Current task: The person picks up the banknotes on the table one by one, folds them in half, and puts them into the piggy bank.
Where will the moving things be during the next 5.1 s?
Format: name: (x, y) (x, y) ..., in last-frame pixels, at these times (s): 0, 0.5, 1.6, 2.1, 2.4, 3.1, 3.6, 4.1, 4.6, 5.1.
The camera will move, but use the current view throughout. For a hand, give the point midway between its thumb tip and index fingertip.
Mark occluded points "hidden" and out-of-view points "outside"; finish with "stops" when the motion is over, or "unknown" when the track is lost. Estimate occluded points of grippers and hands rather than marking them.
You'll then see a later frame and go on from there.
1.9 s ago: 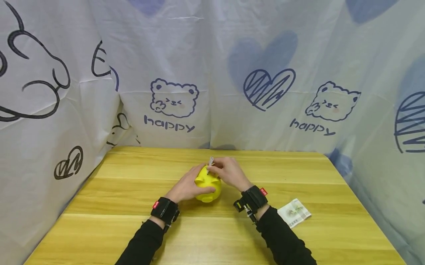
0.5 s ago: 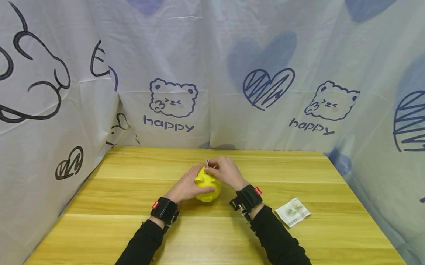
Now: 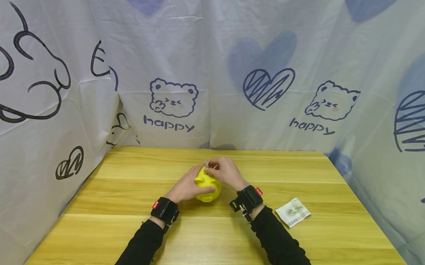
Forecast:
right hand: (204, 167) (204, 162) (203, 158) (203, 162) (203, 163) (203, 164) (203, 164) (203, 164) stops

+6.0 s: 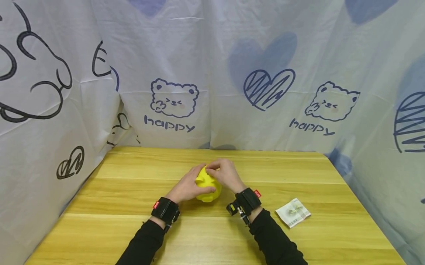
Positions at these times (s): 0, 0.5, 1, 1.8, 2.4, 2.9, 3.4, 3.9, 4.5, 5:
left hand: (209, 173) (209, 173) (209, 173) (209, 173) (207, 173) (205, 172) (199, 177) (202, 179) (211, 183) (219, 186)
right hand: (205, 167) (205, 167) (206, 167) (212, 168) (220, 173) (233, 174) (239, 173) (245, 174) (248, 175) (253, 177)

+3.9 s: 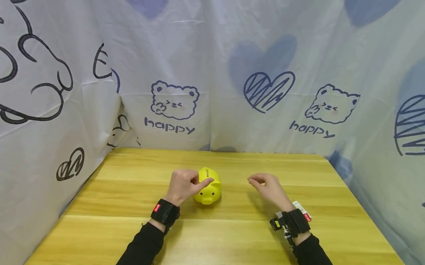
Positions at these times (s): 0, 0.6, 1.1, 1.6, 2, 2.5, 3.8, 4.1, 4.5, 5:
pale paper banknote: (300, 208) (300, 208) (300, 208) (300, 208) (300, 208) (300, 208) (277, 204) (272, 199) (260, 194) (258, 188)
left hand: (202, 181) (211, 186) (219, 188) (228, 194) (231, 197) (235, 199) (238, 200) (241, 198) (240, 196) (241, 188)
right hand: (245, 177) (248, 177) (253, 179) (266, 184) (275, 191) (286, 196) (276, 183) (273, 180) (268, 175) (262, 173)

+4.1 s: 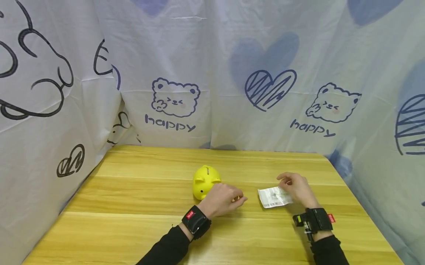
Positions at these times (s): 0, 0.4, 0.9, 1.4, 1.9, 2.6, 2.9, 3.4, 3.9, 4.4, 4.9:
pale paper banknote: (276, 197) (266, 191) (261, 186) (253, 188) (253, 188) (250, 188) (249, 187) (249, 186) (247, 186) stops
left hand: (241, 196) (240, 195) (242, 186) (237, 180) (236, 180) (241, 186) (241, 186) stops
right hand: (274, 179) (268, 174) (262, 171) (253, 174) (251, 178) (245, 178) (244, 178) stops

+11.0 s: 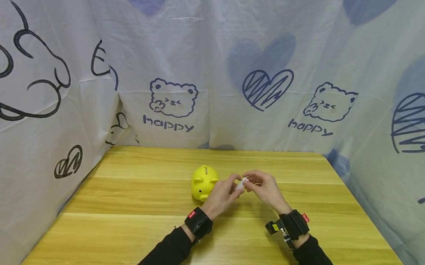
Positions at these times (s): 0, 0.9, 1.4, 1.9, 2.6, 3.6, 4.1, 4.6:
left hand: (240, 182) (240, 183) (240, 186) (239, 187) (237, 183) (231, 180) (226, 180) (218, 176)

